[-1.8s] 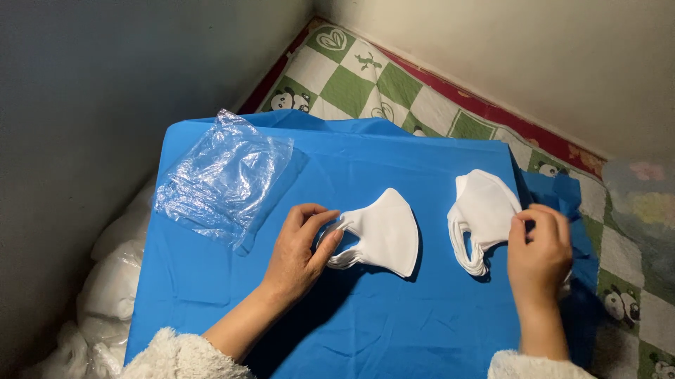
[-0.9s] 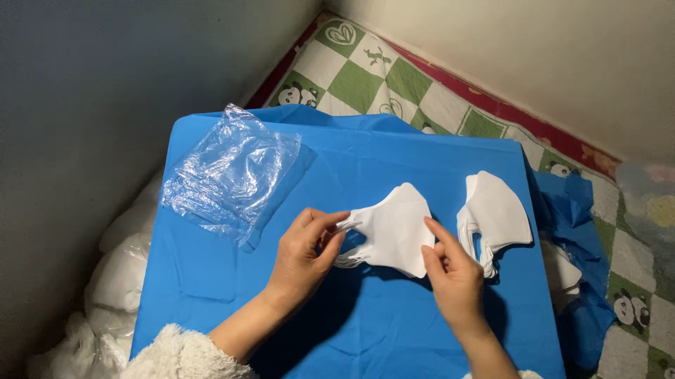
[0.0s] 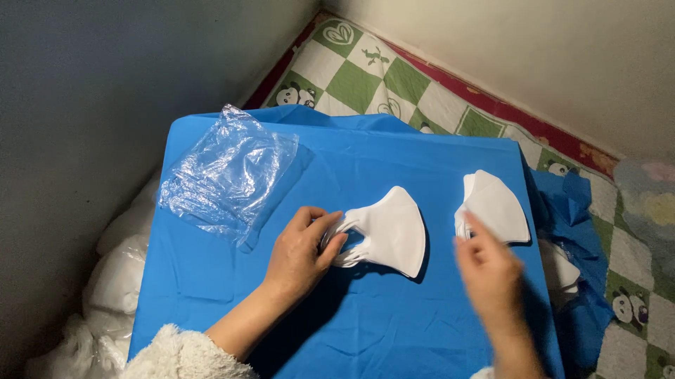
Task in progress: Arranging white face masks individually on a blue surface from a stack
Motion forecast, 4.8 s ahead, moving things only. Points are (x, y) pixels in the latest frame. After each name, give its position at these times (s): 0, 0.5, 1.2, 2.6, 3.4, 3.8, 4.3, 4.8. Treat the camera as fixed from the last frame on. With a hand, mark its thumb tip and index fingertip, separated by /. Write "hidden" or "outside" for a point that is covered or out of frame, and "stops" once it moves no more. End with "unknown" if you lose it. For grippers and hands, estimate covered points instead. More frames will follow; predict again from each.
white face mask: (496, 207) (494, 206) (484, 215) (386, 230) stops
right hand: (459, 241)/(467, 213) (491, 226)/(524, 200) (511, 226)/(523, 219) (418, 246)/(414, 219) (492, 223)/(527, 197) (492, 227)/(522, 201) (491, 224)/(523, 193) (528, 214)/(535, 212)

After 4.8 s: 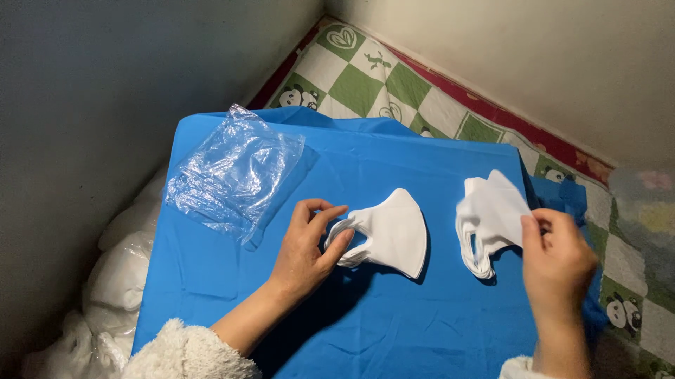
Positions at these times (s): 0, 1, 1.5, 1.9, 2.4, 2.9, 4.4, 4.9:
white face mask: (497, 210) (400, 231) (393, 232) (397, 232) (397, 232) (397, 232) hidden hidden
white face mask: hidden (494, 213) (494, 213) (494, 213) (494, 213) (493, 213) (392, 232) (398, 232)
right hand: (529, 219)/(536, 218) (429, 242)/(432, 219) (420, 243)/(415, 222) (449, 240)/(457, 212) (491, 229)/(521, 200) (509, 224)/(523, 211) (419, 243)/(412, 223) (489, 228)/(517, 199)

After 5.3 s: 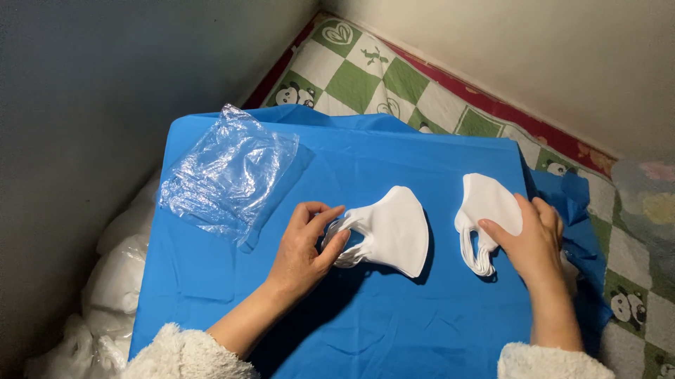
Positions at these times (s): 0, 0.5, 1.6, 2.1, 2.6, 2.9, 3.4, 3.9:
white face mask: (489, 206) (489, 214) (406, 241) (396, 230) (391, 229) (393, 230) stops
left hand: (344, 233)/(344, 209) (345, 235)/(346, 209) (357, 252)/(357, 217) (340, 232)/(349, 213) (339, 234)/(345, 214) (341, 233)/(346, 218) (346, 235)/(340, 210) (345, 235)/(340, 208)
right hand: (484, 223)/(517, 197) (525, 229)/(533, 220) (440, 258)/(457, 231) (427, 239)/(433, 213) (422, 240)/(421, 218) (425, 238)/(424, 217) (491, 226)/(527, 194) (502, 222)/(521, 207)

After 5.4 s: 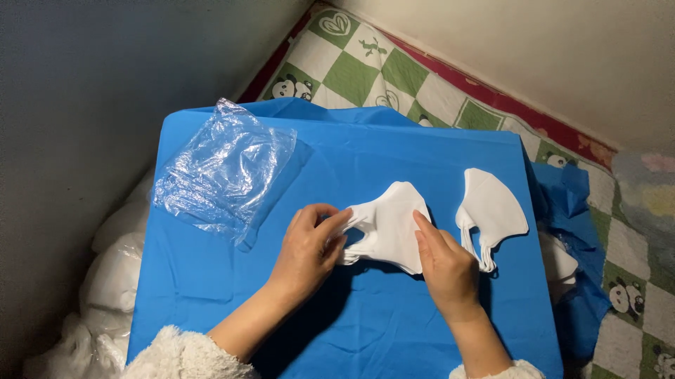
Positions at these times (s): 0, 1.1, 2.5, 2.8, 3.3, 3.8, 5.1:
white face mask: (494, 206) (492, 203) (415, 229) (399, 226) (395, 226) (412, 223) (412, 223)
left hand: (340, 235)/(350, 213) (348, 236)/(340, 204) (346, 237)/(347, 204) (338, 229)/(346, 206) (338, 231)/(350, 212) (346, 237)/(346, 210) (345, 238)/(344, 212)
right hand: (420, 234)/(415, 214) (484, 216)/(518, 195) (447, 240)/(462, 208) (430, 235)/(429, 213) (422, 237)/(414, 218) (472, 226)/(487, 195) (492, 216)/(512, 199)

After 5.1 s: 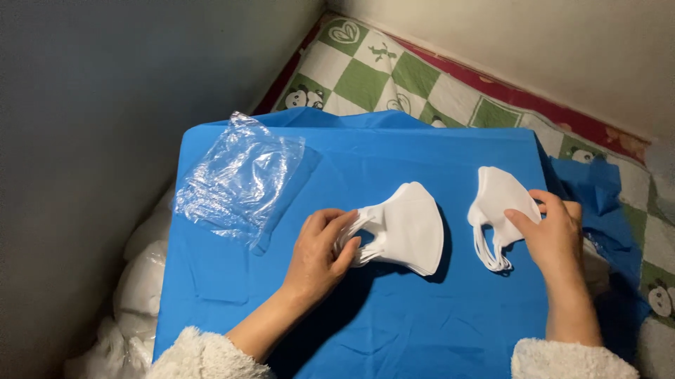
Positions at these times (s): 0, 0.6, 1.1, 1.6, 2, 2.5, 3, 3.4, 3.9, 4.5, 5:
white face mask: (505, 202) (509, 203) (507, 223) (422, 243) (416, 227) (405, 227) stops
left hand: (356, 239)/(354, 214) (362, 240)/(355, 211) (364, 256)/(350, 195) (366, 252)/(340, 190) (352, 233)/(356, 210) (355, 236)/(356, 212) (342, 235)/(355, 209) (349, 239)/(352, 205) (352, 229)/(344, 200) (349, 233)/(345, 205) (349, 234)/(347, 206)
right hand: (510, 214)/(531, 195) (514, 215)/(534, 192) (525, 241)/(546, 232) (454, 262)/(456, 242) (444, 238)/(452, 206) (436, 233)/(428, 213) (430, 229)/(421, 206) (429, 226)/(426, 200) (505, 215)/(533, 183) (504, 217)/(532, 175) (503, 218)/(527, 175)

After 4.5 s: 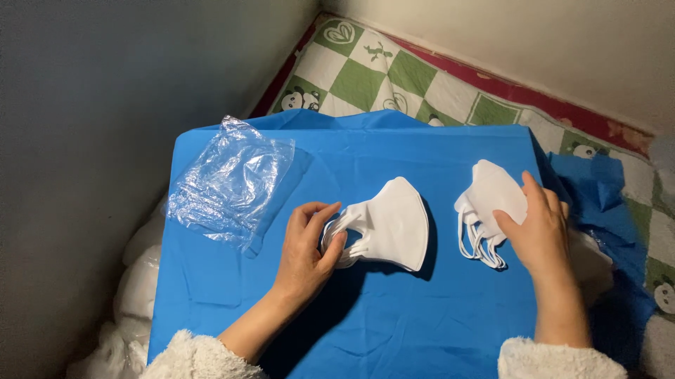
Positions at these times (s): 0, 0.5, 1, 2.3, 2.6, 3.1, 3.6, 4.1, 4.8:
white face mask: (495, 195) (496, 194) (486, 216) (394, 223) (397, 222) (397, 222) (397, 222) hidden hidden
white face mask: hidden hidden (476, 192) (476, 192) (476, 192) (476, 192) (463, 227) (378, 221) (382, 221)
left hand: (341, 233)/(337, 205) (341, 234)/(338, 206) (348, 247)/(345, 205) (341, 234)/(346, 205) (346, 234)/(341, 203) (345, 234)/(340, 204) (354, 250)/(348, 209) (335, 219)/(336, 195) (339, 227)/(350, 211)
right hand: (499, 215)/(527, 172) (498, 216)/(522, 172) (528, 223)/(539, 211) (424, 228)/(424, 209) (501, 208)/(523, 172) (500, 213)/(526, 168) (528, 221)/(536, 210) (439, 214)/(441, 191) (417, 217)/(413, 196)

